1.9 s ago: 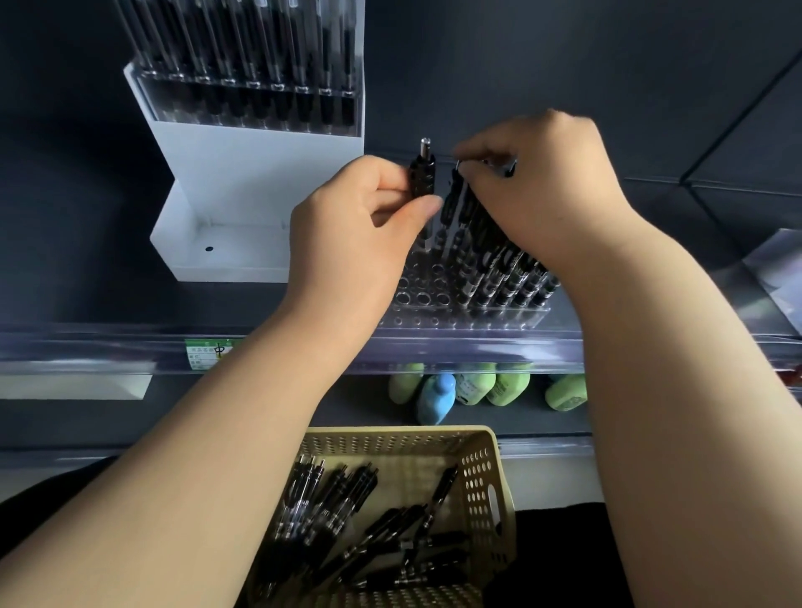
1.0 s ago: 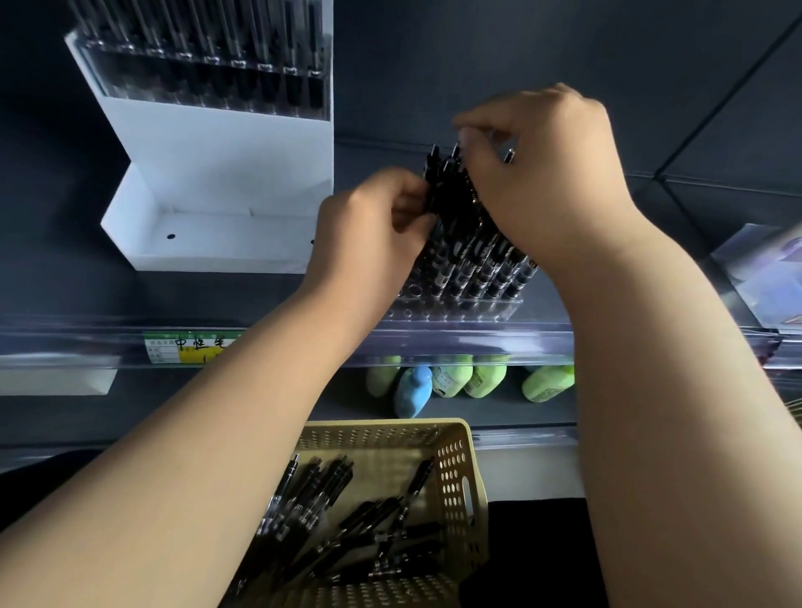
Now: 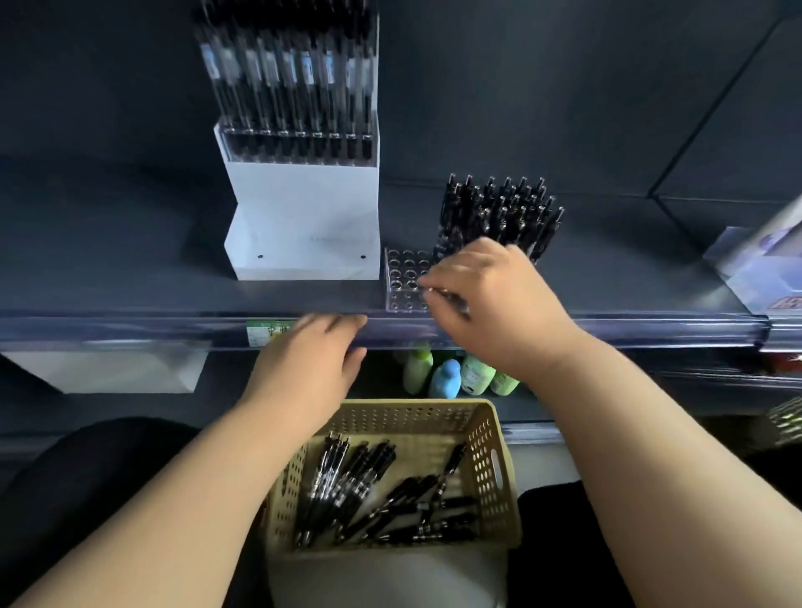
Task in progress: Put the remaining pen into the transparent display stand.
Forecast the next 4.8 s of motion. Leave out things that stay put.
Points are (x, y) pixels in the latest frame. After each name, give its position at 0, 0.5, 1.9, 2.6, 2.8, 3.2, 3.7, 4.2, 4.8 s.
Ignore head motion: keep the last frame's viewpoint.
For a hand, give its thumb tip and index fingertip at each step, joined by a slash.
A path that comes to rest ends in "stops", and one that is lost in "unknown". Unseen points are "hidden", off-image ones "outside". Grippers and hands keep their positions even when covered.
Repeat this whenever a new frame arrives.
black gel pen: hidden hidden hidden (377, 382) (383, 281) (423, 198) (439, 220) (436, 224) (445, 229)
black gel pen: hidden hidden hidden (405, 391) (432, 272) (485, 192) (460, 211) stops
left hand: (364, 338)/(366, 300) (335, 447)/(348, 432) (397, 472)/(400, 461) (388, 349)/(377, 324) (395, 252)/(383, 237) (439, 185)/(424, 169) (456, 207)/(438, 188) (454, 214)/(438, 191) (464, 220)/(450, 198)
right hand: (429, 288)/(422, 290) (420, 475)/(421, 461) (460, 474)/(460, 464) (416, 352)/(418, 359) (463, 231)/(462, 232) (503, 142)/(509, 144) (461, 178)/(463, 174) (449, 190)/(453, 178) (463, 188)/(454, 186)

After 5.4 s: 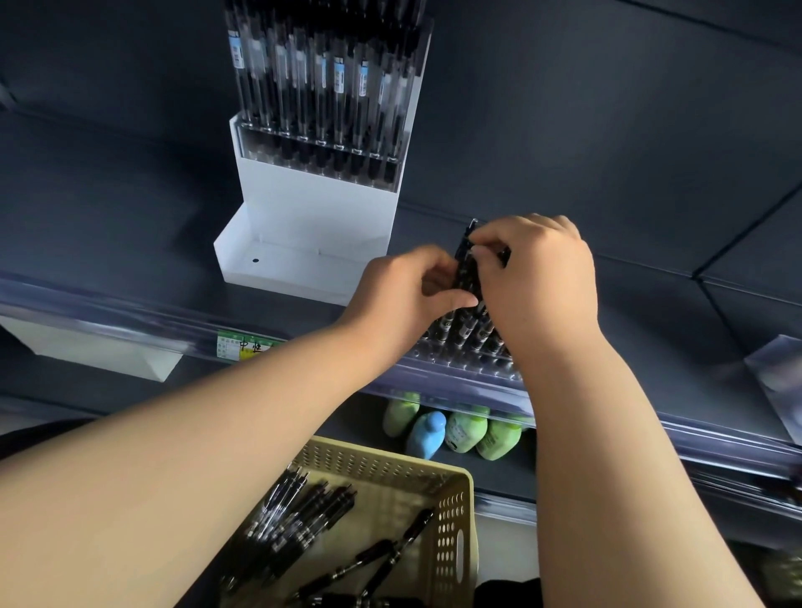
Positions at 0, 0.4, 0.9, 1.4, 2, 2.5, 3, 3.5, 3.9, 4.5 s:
black gel pen: hidden hidden hidden hidden hidden hidden hidden hidden (376, 294) (396, 233)
black gel pen: hidden hidden hidden hidden hidden hidden hidden (350, 520) (410, 346) (462, 228)
left hand: (474, 297)/(459, 276) (477, 305)/(466, 281) (451, 297)/(443, 257) (364, 370)/(372, 338) (281, 462)/(298, 458) (260, 502)/(286, 473) (268, 505)/(297, 461) (314, 469)/(340, 439) (368, 309)/(397, 258) (405, 217)/(407, 177)
right hand: (489, 243)/(472, 236) (499, 242)/(479, 233) (516, 251)/(494, 237) (436, 391)/(424, 382) (397, 513)/(386, 497) (363, 520)/(345, 482) (361, 531)/(351, 506) (360, 489)/(364, 476) (440, 320)/(434, 309) (488, 171)/(489, 163)

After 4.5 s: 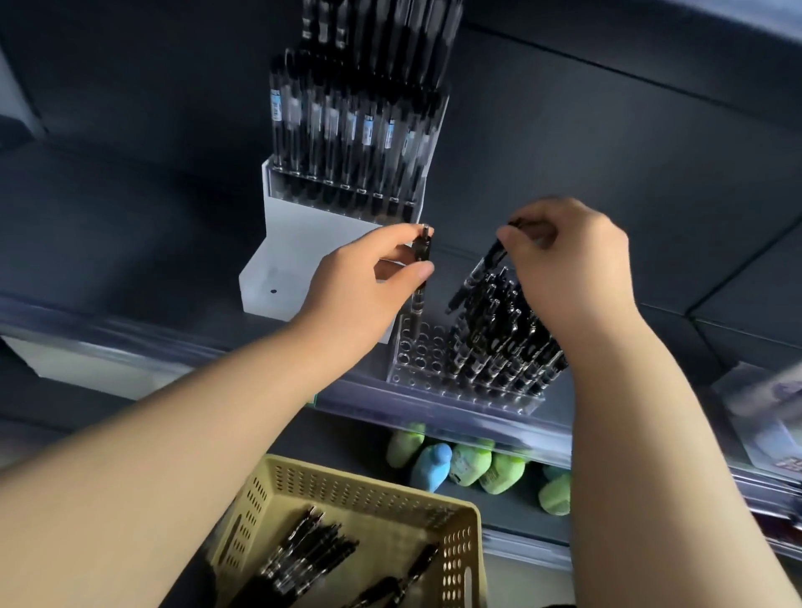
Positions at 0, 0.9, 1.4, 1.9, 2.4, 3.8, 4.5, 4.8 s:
black gel pen: (421, 276) (423, 288) (420, 291) (419, 294) (427, 290) (460, 304) hidden hidden
black gel pen: (480, 272) (437, 298) (440, 301) (447, 300) (453, 298) hidden hidden hidden
left hand: (430, 262)/(433, 225) (432, 283)/(434, 247) (427, 276)/(428, 238) (426, 281)/(427, 241) (436, 275)/(437, 234) (463, 309)/(454, 294) (396, 364)/(404, 323) (332, 477)/(346, 455)
right hand: (505, 223)/(506, 215) (473, 254)/(472, 240) (450, 247)/(429, 239) (469, 255)/(451, 248) (484, 252)/(466, 243) (515, 266)/(498, 259) (515, 364)/(506, 328) (425, 523)/(410, 495)

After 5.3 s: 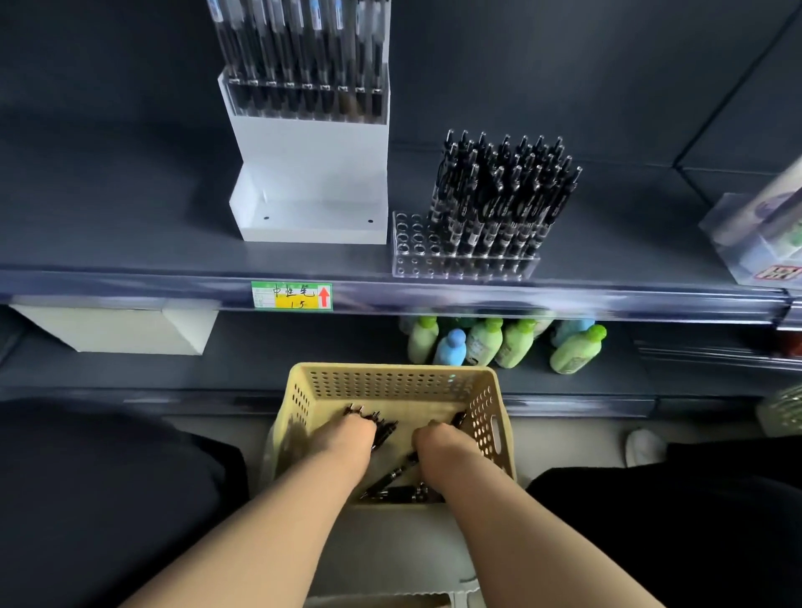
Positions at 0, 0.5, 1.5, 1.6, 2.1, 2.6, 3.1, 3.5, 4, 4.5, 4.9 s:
black gel pen: hidden hidden (403, 246) (407, 200) (421, 160) (415, 173) (420, 172) (442, 179) (450, 186) (450, 195) (446, 199)
black gel pen: (392, 475) (397, 472) (447, 258) (453, 199) (466, 149) (455, 167) (442, 169) (462, 159) hidden hidden hidden
left hand: (353, 446)/(359, 436) (366, 430)/(373, 417) (415, 253)/(407, 239) (415, 200)/(407, 182) (429, 151)/(428, 123) (419, 153)/(414, 133) (425, 160)/(418, 138) (448, 170)/(445, 143) (452, 188)/(453, 161) (449, 199)/(443, 185) (447, 216)/(433, 201)
right hand: (432, 457)/(422, 442) (420, 440)/(414, 427) (442, 247)/(435, 236) (468, 177)/(454, 163) (489, 125)/(479, 112) (469, 143)/(461, 126) (455, 147)/(442, 142) (477, 129)/(465, 123) (483, 139)/(464, 133) (495, 133)/(473, 128) (491, 140)/(472, 135)

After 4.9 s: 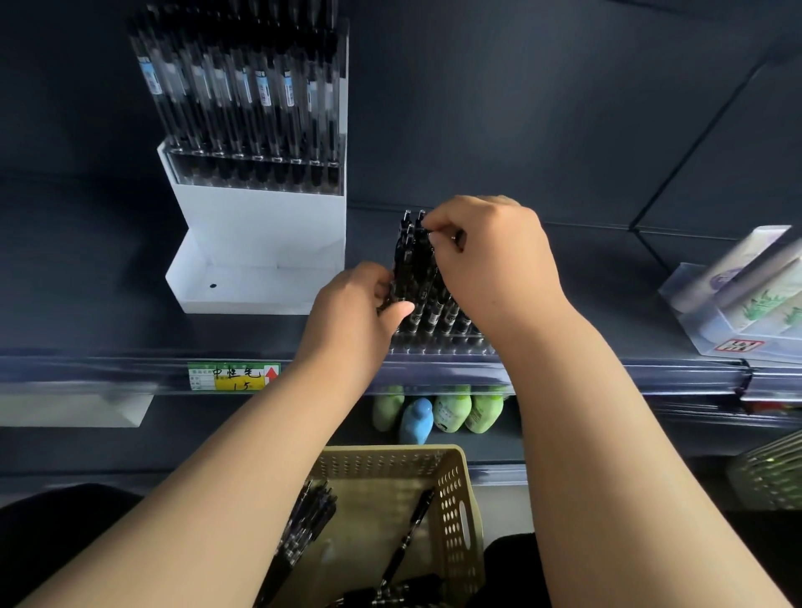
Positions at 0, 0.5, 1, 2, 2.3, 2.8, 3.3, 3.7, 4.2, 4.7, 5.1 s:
black gel pen: hidden hidden hidden (343, 521) (349, 487) (329, 371) (318, 243) (344, 222) (350, 215) (347, 218) (381, 231)
black gel pen: hidden hidden hidden (367, 579) (378, 553) (364, 437) (395, 218) (387, 227) (378, 238) (377, 249) (386, 255)
left hand: (404, 296)/(390, 278) (368, 320)/(364, 271) (317, 501)/(343, 476) (320, 528)/(319, 504) (334, 504)/(333, 483) (339, 388)/(328, 369) (320, 239)/(317, 223) (349, 226)/(343, 212) (355, 227)/(347, 211) (350, 231)/(342, 216) (377, 239)/(373, 222)
right hand: (446, 227)/(426, 220) (431, 306)/(419, 289) (419, 485)/(401, 475) (415, 575)/(405, 551) (402, 535)/(408, 523) (371, 402)/(377, 414) (430, 162)/(422, 143) (395, 179)/(392, 168) (380, 198)/(378, 190) (393, 200)/(374, 199) (395, 196)/(380, 196)

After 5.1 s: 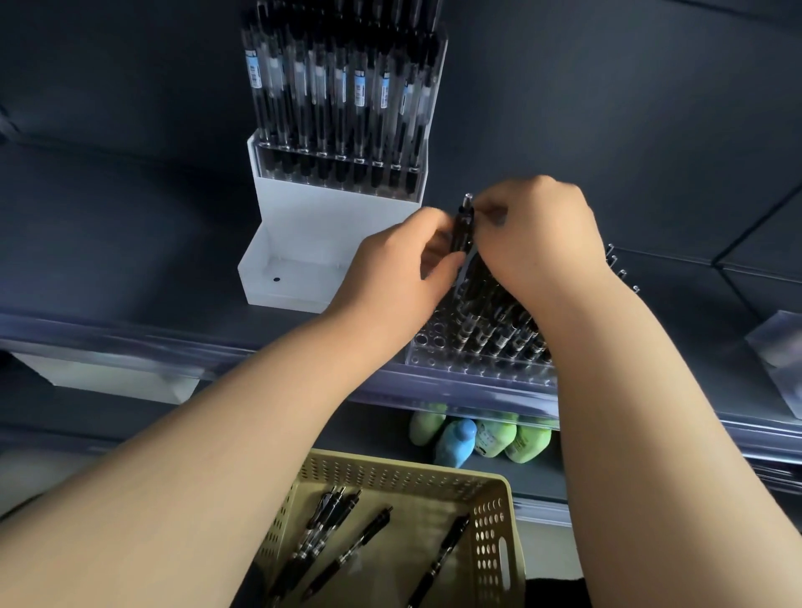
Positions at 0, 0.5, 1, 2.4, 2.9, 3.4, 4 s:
black gel pen: (461, 244) (462, 258) (456, 274) stops
black gel pen: (347, 553) (347, 553) (347, 553) (373, 532) (381, 529) (387, 526) (413, 482)
black gel pen: (437, 562) (437, 562) (437, 562) (437, 562) (430, 558) (423, 554) (437, 491)
left hand: (461, 253)/(457, 235) (460, 259)/(460, 239) (449, 277)/(447, 263) (355, 537)/(364, 531) (372, 527)/(383, 513) (381, 515)/(381, 509) (420, 490)/(426, 452)
right hand: (484, 211)/(466, 208) (518, 213)/(497, 220) (531, 208)/(504, 214) (455, 575)/(450, 559) unknown

